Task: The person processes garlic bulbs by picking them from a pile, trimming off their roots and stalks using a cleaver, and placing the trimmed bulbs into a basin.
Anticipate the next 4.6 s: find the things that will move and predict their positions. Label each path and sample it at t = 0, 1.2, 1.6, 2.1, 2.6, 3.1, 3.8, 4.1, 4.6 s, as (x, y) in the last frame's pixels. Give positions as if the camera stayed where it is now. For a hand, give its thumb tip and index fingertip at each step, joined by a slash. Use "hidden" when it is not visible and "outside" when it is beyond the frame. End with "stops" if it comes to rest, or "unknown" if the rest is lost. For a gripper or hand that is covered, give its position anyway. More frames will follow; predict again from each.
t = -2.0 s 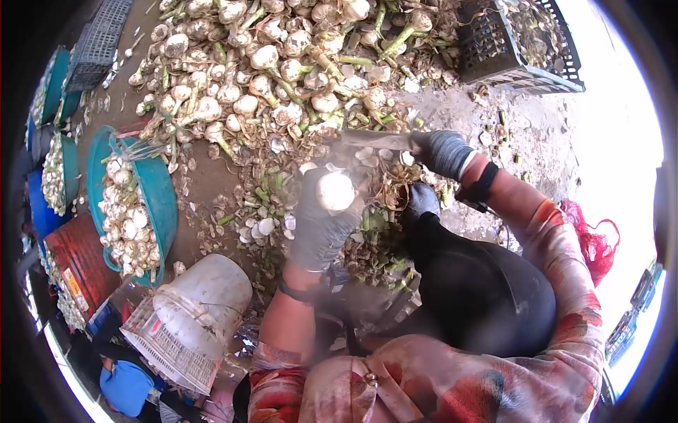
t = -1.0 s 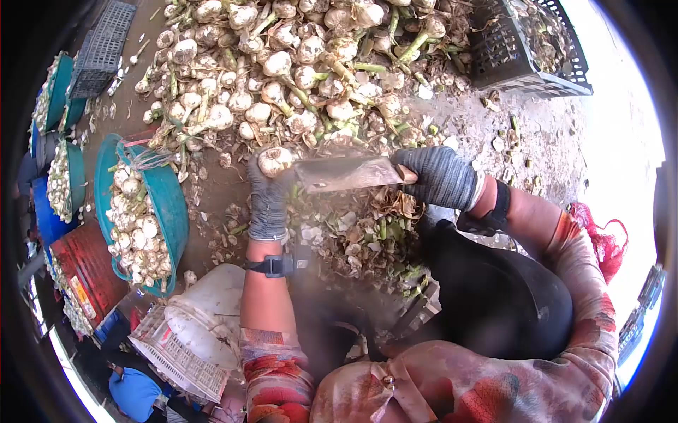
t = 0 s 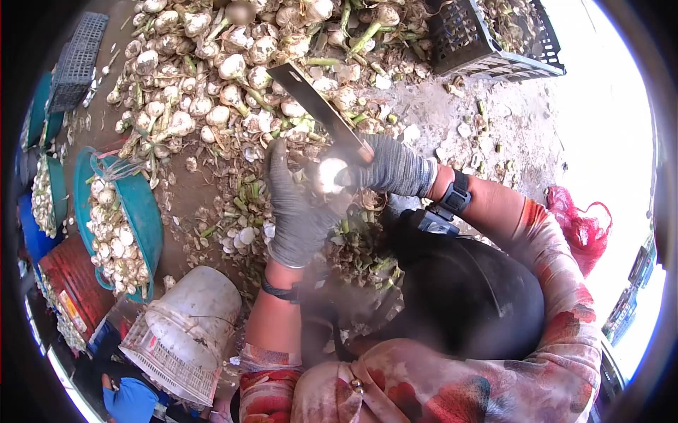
cleaver with wooden handle: (318, 108) (355, 128) (295, 194) (353, 120) (290, 178) (365, 124) (293, 182) (298, 208) (319, 108)
garlic bulb: (209, 134) (215, 142) (282, 170) (303, 188) (322, 195) hidden hidden hidden hidden
garlic bulb: (181, 124) (181, 124) (181, 124) (181, 124) (181, 124) (181, 124) (251, 153) (297, 169) (333, 173)
left hand: (343, 180)/(304, 140) (230, 146)/(215, 136) (302, 188)/(276, 162) (328, 196)/(301, 164) (324, 176)/(329, 160) (113, 252)/(120, 236) (265, 165)/(241, 138) (308, 201)/(295, 175) (349, 187)/(319, 145)
right hand: (336, 177)/(335, 167) (383, 155)/(390, 148) (355, 189)/(344, 176) (376, 146)/(380, 138) (341, 201)/(333, 167) (386, 153)/(394, 150) (351, 181)/(343, 164) (357, 191)/(346, 175) (352, 166)/(349, 159)

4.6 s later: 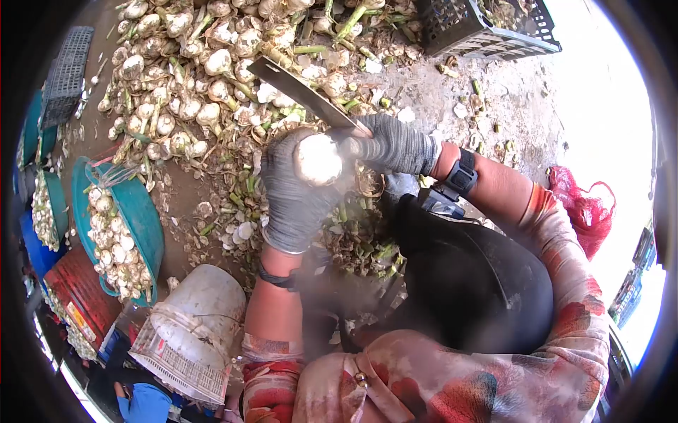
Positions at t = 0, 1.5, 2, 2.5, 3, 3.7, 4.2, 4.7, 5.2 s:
cleaver with wooden handle: (305, 95) (351, 123) (284, 197) (300, 199) (306, 98) (327, 143) (359, 105) (274, 170) (301, 202)
garlic bulb: (180, 143) (211, 151) (277, 169) (291, 170) (327, 165) (271, 182) hidden hidden hidden
garlic bulb: hidden (179, 144) (179, 144) (179, 144) (179, 144) (179, 144) (178, 143) (228, 155) (291, 170)
left hand: (341, 174)/(306, 132) (217, 160)/(197, 143) (292, 192)/(272, 164) (316, 200)/(297, 169) (350, 171)/(317, 138) (270, 188)/(260, 173) (178, 144)/(167, 152) (237, 171)/(226, 155) (301, 204)/(293, 185)
right hand: (342, 152)/(341, 145) (381, 147)/(388, 140) (348, 183)/(335, 169) (359, 176)/(349, 163) (335, 174)/(332, 154) (371, 156)/(377, 148) (383, 133)/(391, 130) (335, 164)/(325, 144) (355, 180)/(343, 164)

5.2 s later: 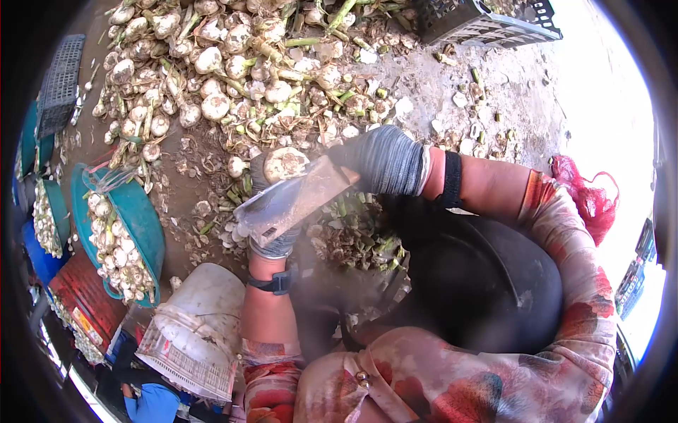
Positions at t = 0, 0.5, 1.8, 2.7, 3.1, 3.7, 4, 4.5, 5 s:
cleaver with wooden handle: (297, 199) (293, 74) (280, 169) (295, 165) (310, 181) (353, 92) (334, 106) (284, 182) (324, 76)
garlic bulb: (286, 166) (315, 151) hidden hidden hidden hidden hidden hidden hidden
small garlic bulb: (237, 166) (237, 166) (274, 185) (283, 144) (294, 159) hidden hidden hidden hidden
large garlic bulb: (215, 106) (215, 106) (215, 106) (215, 106) (215, 106) (215, 106) (218, 107) (273, 144) (290, 161)
left hand: (297, 201)/(288, 182) (337, 182)/(283, 140) (259, 172)/(260, 164) (302, 161)/(307, 146) (315, 183)/(305, 165) (138, 178)/(137, 165) (234, 111)/(212, 99) (292, 164)/(273, 137) (328, 167)/(286, 133)
right hand: (351, 175)/(338, 158) (322, 159)/(317, 140) (335, 175)/(334, 157) (353, 159)/(349, 140) (369, 163)/(353, 150) (383, 116)/(393, 109) (367, 129)/(373, 115) (354, 155)/(335, 142) (350, 120)/(355, 114)

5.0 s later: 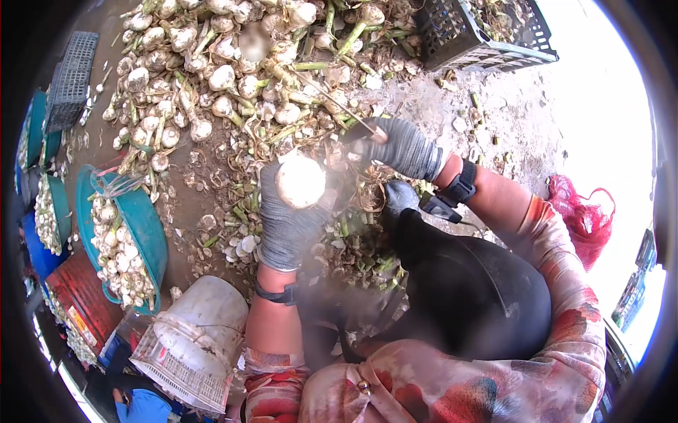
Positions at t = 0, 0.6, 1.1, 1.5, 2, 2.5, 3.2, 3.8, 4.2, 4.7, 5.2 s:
cleaver with wooden handle: (334, 103) (305, 190) (313, 87) (307, 172) (356, 144) (358, 112) (328, 110) (312, 163) (319, 204) (384, 119) (382, 101)
large garlic bulb: (301, 182) (303, 179) (305, 176) (318, 191) (305, 212) hidden hidden hidden hidden hidden hidden
garlic bulb: (287, 113) (287, 113) (287, 113) (287, 113) (287, 113) (281, 112) (302, 169) (305, 147) (310, 170) (143, 227) hidden
garlic bulb: (336, 100) (336, 100) (336, 100) (336, 100) (336, 100) (336, 100) (336, 100) (336, 100) (336, 100) (336, 100) (313, 88)
left hand: (335, 190)/(298, 156) (312, 187)/(304, 171) (324, 190)/(294, 155) (327, 186)/(304, 158) (316, 213)/(278, 184) (288, 111)/(270, 104) (315, 167)/(302, 149) (329, 169)/(321, 148) (335, 190)/(320, 167) (166, 229)/(159, 205) (340, 112)/(334, 84)
right hand: (356, 145)/(361, 140) (359, 187)/(356, 166) (326, 161)/(326, 151) (357, 177)/(357, 162) (386, 154)/(391, 144) (386, 141)/(392, 136) (358, 155)/(358, 142) (361, 168)/(365, 155) (377, 188)/(371, 177) (409, 143)/(415, 136) (404, 134)/(411, 130)

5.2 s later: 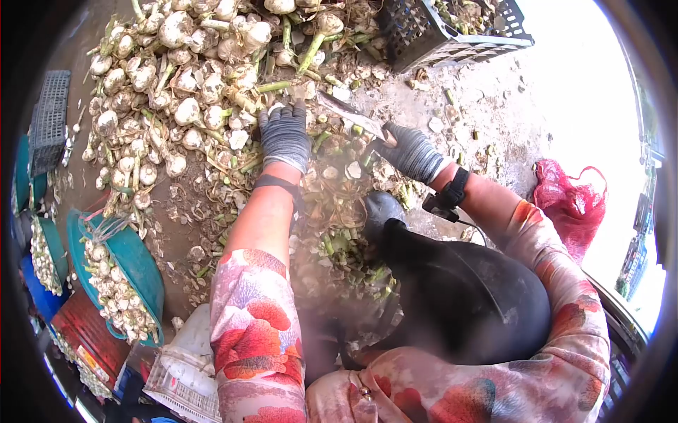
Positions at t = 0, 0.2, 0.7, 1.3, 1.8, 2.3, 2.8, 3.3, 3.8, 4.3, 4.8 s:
cleaver with wooden handle: (350, 114) (322, 155) (310, 212) (304, 123) (323, 157) (333, 129) (338, 133) (318, 155) (277, 142) (277, 156) (293, 219)
garlic bulb: (278, 110) (283, 126) (304, 183) (319, 187) (226, 229) hidden hidden hidden hidden hidden hidden
garlic bulb: (192, 139) (192, 139) (192, 139) (192, 139) (192, 139) (188, 140) (198, 169) (220, 143) (284, 206) (269, 199) (276, 198)
left hand: (308, 131)/(298, 103) (318, 152)/(305, 131) (337, 203)/(308, 174) (319, 197)/(272, 175) (226, 229)/(215, 217) (210, 143)/(189, 139) (291, 264)/(289, 240) (225, 159)/(212, 148) (290, 208)/(272, 186) (289, 202)/(277, 173) (301, 215)/(281, 198)
right hand: (376, 146)/(383, 140) (365, 168)/(368, 156) (363, 197)/(353, 186) (324, 197)/(320, 172) (366, 170)/(372, 160) (365, 153)/(378, 151) (369, 159)/(376, 153) (354, 175)/(362, 163) (319, 184)/(326, 169) (318, 187)/(324, 179) (350, 202)/(338, 191)

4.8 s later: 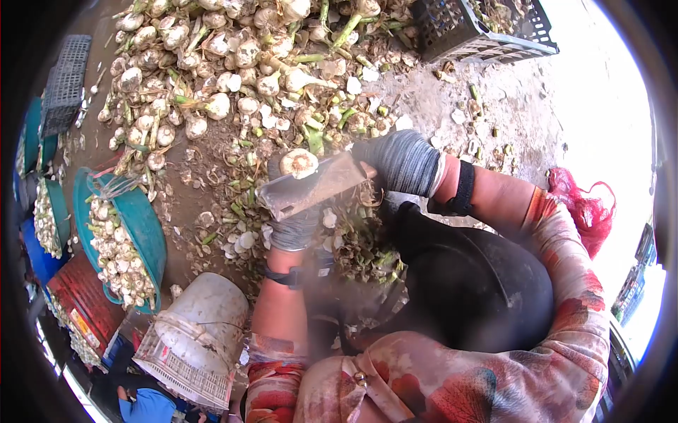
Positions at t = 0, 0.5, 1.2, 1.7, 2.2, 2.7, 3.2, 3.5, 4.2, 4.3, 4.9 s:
cleaver with wooden handle: (315, 185) (373, 98) (296, 154) (317, 171) (312, 175) (325, 108) (306, 170) (354, 125) (339, 118) (304, 128) (320, 76)
garlic bulb: (299, 164) (107, 268) hidden hidden hidden hidden hidden hidden hidden hidden hidden
garlic bulb: (248, 106) (248, 106) (280, 131) (293, 151) (304, 158) (315, 167) (231, 186) (196, 196) hidden hidden hidden
garlic bulb: (217, 106) (217, 106) (217, 106) (217, 106) (217, 106) (217, 106) (217, 106) (217, 106) (241, 118) (271, 145) (305, 136)
left hand: (322, 184)/(303, 165) (115, 257)/(120, 236) (294, 154)/(282, 134) (315, 174)/(299, 150) (322, 178)/(297, 153) (333, 173)/(301, 144) (316, 167)/(309, 154) (202, 204)/(198, 193) (226, 104)/(231, 103) (259, 126)/(260, 120) (309, 153)/(293, 137)
right hand: (373, 174)/(363, 163) (401, 126)/(410, 117) (352, 155)/(350, 141) (366, 165)/(358, 153) (369, 165)/(365, 151) (349, 158)/(351, 150) (353, 177)/(347, 149) (387, 144)/(396, 139) (373, 140)/(377, 128) (353, 145)/(358, 128) (337, 142)/(341, 133)

